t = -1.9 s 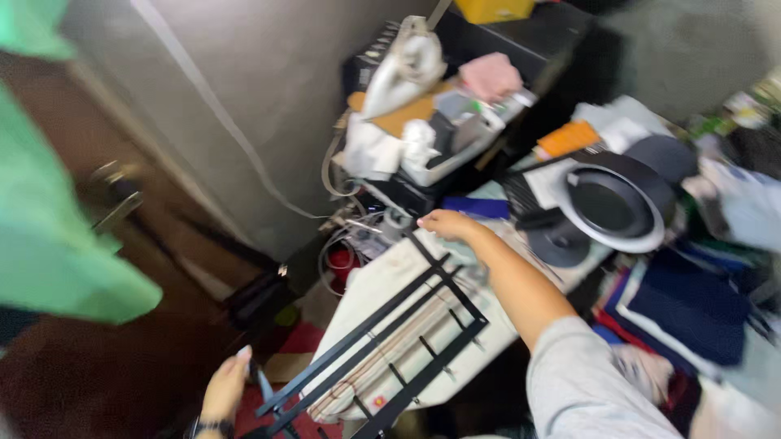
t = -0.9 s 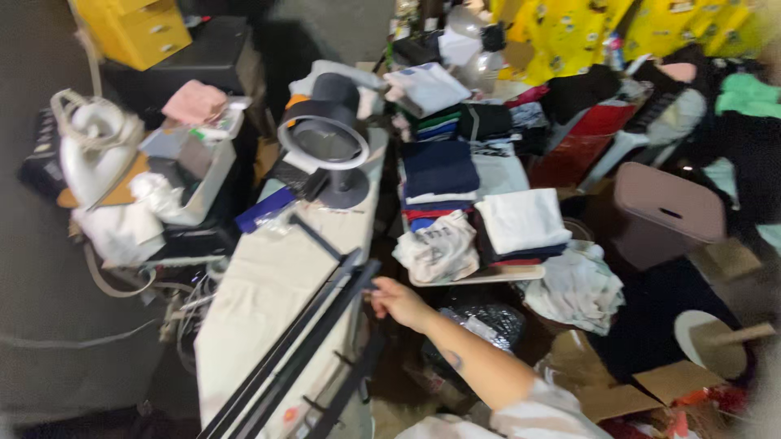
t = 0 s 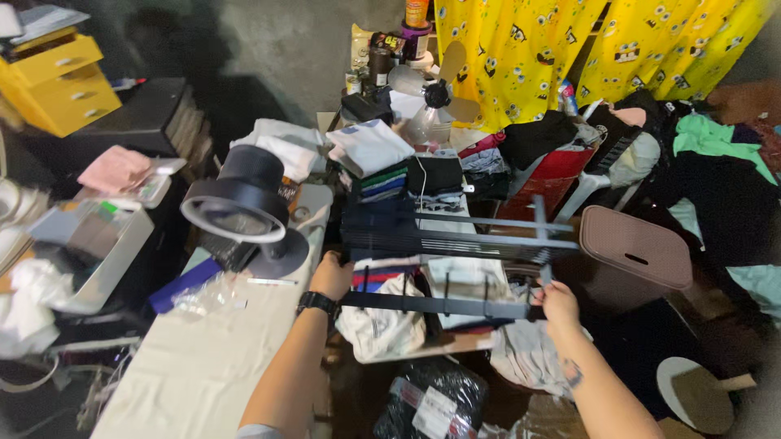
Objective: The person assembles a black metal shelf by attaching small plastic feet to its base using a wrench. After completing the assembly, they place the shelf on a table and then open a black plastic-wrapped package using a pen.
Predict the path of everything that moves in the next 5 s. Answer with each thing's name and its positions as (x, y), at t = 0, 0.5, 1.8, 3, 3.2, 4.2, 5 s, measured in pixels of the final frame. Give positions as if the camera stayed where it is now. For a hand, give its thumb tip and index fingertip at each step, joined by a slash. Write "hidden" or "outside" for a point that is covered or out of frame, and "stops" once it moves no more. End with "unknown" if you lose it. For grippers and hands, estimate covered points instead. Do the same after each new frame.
black metal shelf: (445, 256) (425, 246) (458, 245) (460, 256) stops
black plastic-wrapped package: (432, 402) (432, 402) (432, 402) (432, 402) (452, 410) outside outside
left hand: (351, 264)/(338, 255) (345, 249)/(332, 246) (260, 279)/(261, 277) (380, 412)/(370, 392) (418, 403)/(397, 384) outside outside
right hand: (546, 277)/(538, 276) (504, 255)/(504, 254) (512, 248)/(531, 247) (491, 414)/(517, 412) (505, 423)/outside (470, 434)/outside outside

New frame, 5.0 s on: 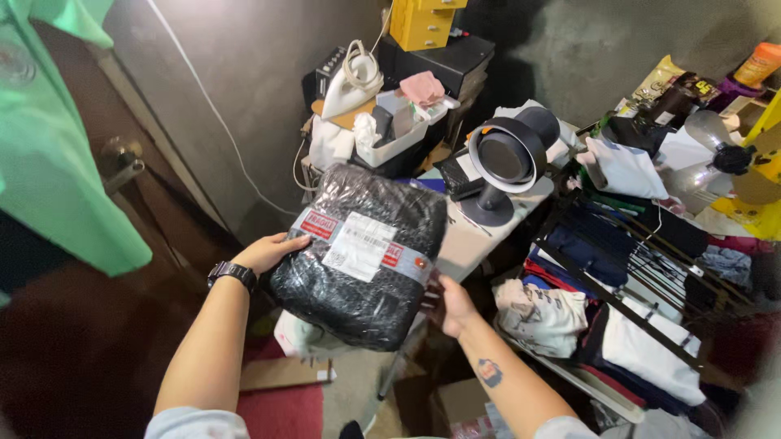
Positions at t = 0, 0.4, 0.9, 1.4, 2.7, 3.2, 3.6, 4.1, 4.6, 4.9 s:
black plastic-wrapped package: (360, 254) (355, 231) (356, 175) (356, 175) (324, 216) (337, 184) (343, 186) (343, 188) (336, 186) (336, 186)
pen with blue end: (477, 224) (477, 224) (485, 238) (475, 244) (246, 314) (280, 287) (254, 193) (312, 185) (363, 199) (379, 201)
left hand: (307, 239)/(311, 243) (312, 213)/(311, 211) (283, 199)/(270, 178) (311, 207)/(313, 204) (289, 288)/(283, 297) (302, 273)/(294, 283) (255, 184)/(246, 171) (316, 147)/(321, 139) (376, 154)/(366, 153) (390, 171)/(380, 170)
right hand: (437, 274)/(424, 281) (414, 292)/(406, 286) (485, 231)/(490, 223) (472, 228)/(477, 232) (388, 194)/(386, 176) (365, 231)/(378, 184) (370, 247)/(385, 205) (365, 246)/(378, 212) stops

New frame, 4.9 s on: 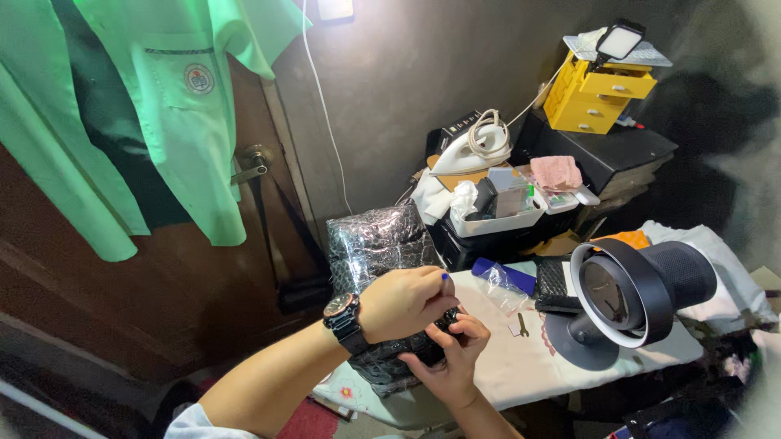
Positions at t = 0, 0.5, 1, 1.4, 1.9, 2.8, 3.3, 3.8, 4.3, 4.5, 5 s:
pen with blue end: (447, 288) (412, 238) (420, 253) (448, 271) (452, 279) (410, 242) (395, 312) (400, 320) (403, 329) (355, 308) (395, 272)
left hand: (452, 302)/(442, 295) (418, 254)/(409, 250) (422, 268)/(412, 265) (447, 293)/(432, 290) (453, 303)/(439, 295) (406, 262)/(398, 256) (418, 320)/(404, 306) (429, 329)/(409, 309) (420, 315)/(408, 298) (378, 295)/(382, 273) (413, 276)/(403, 270)
right hand: (401, 354)/(427, 327) (405, 358)/(432, 329) (414, 359)/(440, 332) (415, 357)/(440, 331) (410, 357)/(434, 330) (419, 349)/(436, 324) (439, 305)/(440, 284) (435, 293)/(436, 274) (443, 274)/(440, 264) (442, 277)/(439, 265) (440, 269)/(439, 263)

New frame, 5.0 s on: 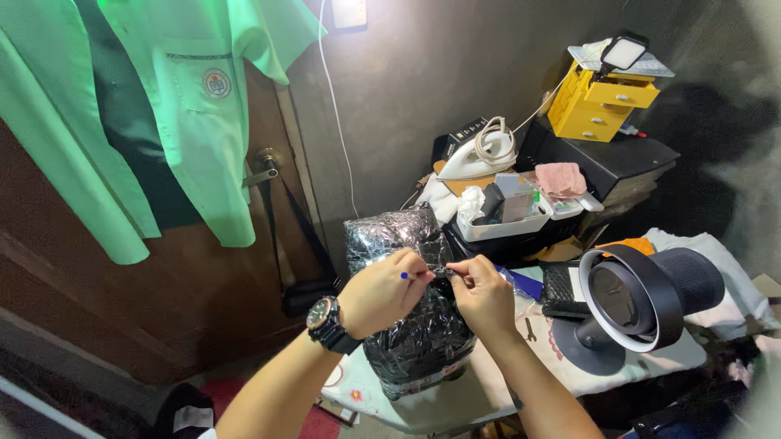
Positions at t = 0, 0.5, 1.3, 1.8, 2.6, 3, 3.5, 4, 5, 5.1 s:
pen with blue end: (412, 276) (409, 256) (415, 253) (408, 252) (383, 235) (367, 248) (415, 247) (423, 250) (370, 214) (373, 222)
left hand: (430, 280)/(420, 274) (428, 262)/(414, 262) (429, 259)/(419, 256) (420, 257)/(412, 251) (403, 241)/(396, 242) (394, 247)/(389, 237) (423, 258)/(416, 252) (424, 256)/(420, 249) (392, 210)/(394, 210) (393, 216)/(393, 214)
right hand: (452, 274)/(451, 268) (449, 270)/(447, 261) (449, 264)/(449, 260) (454, 262)/(455, 260) (457, 264)/(458, 261) (434, 276)/(439, 254) (436, 270)/(438, 257) (437, 269)/(437, 256) (450, 249)/(453, 241) (440, 257)/(443, 242)

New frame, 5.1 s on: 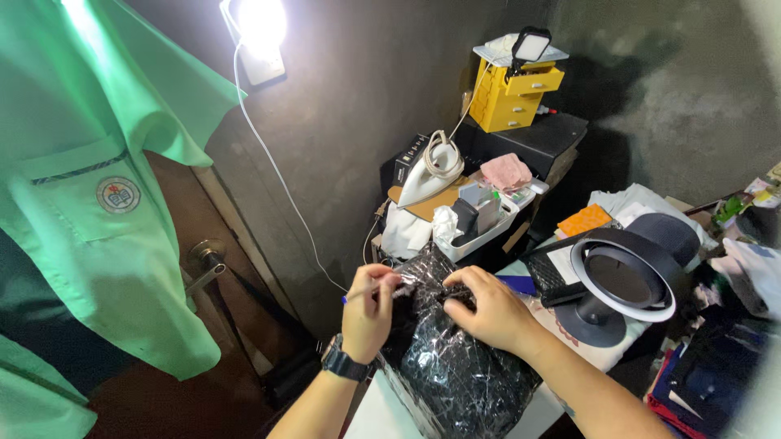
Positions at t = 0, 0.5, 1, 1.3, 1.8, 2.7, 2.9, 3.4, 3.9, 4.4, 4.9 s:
black plastic-wrapped package: (454, 354) (453, 356) (451, 360) (453, 360) (449, 359) (450, 361) (452, 360) (447, 365) (453, 363) (449, 365) (451, 372)
pen with blue end: (371, 291) (413, 294) (424, 286) (416, 282) (403, 276) (408, 277) (399, 275) (358, 271) (362, 281) (391, 299) (407, 305)
left hand: (391, 277)/(389, 274) (430, 299)/(423, 293) (431, 298)/(426, 295) (424, 293)/(419, 288) (419, 289)/(414, 285) (418, 287)/(411, 282) (416, 287)/(410, 282) (382, 268)/(382, 269) (378, 275)/(378, 277) (410, 292)/(401, 289) (412, 303)/(409, 296)
right hand: (454, 301)/(450, 284) (446, 300)/(440, 288) (445, 301)/(440, 291) (446, 300)/(443, 291) (444, 295)/(444, 289) (445, 295)/(444, 287) (446, 294)/(447, 288) (445, 290)/(440, 279) (427, 294)/(421, 279) (423, 287)/(423, 281) (419, 288)/(420, 280)

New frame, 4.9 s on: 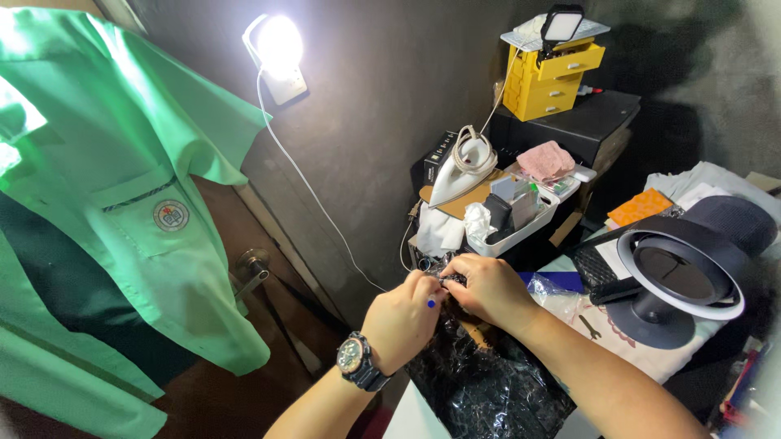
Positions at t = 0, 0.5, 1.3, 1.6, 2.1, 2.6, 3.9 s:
pen with blue end: (433, 300) (424, 290) (403, 280) (393, 281) (399, 276) (440, 311) (421, 307)
left hand: (438, 298)/(435, 290) (437, 290)/(429, 287) (426, 285)/(417, 280) (425, 284)/(417, 280) (422, 289)/(416, 284) (456, 310)/(447, 302) (442, 308)/(431, 300)
right hand: (446, 281)/(447, 273) (445, 284)/(448, 276) (461, 287)/(463, 281) (471, 294)/(472, 286) (478, 302)/(477, 292) (465, 296)/(466, 291) (446, 296)/(446, 286)

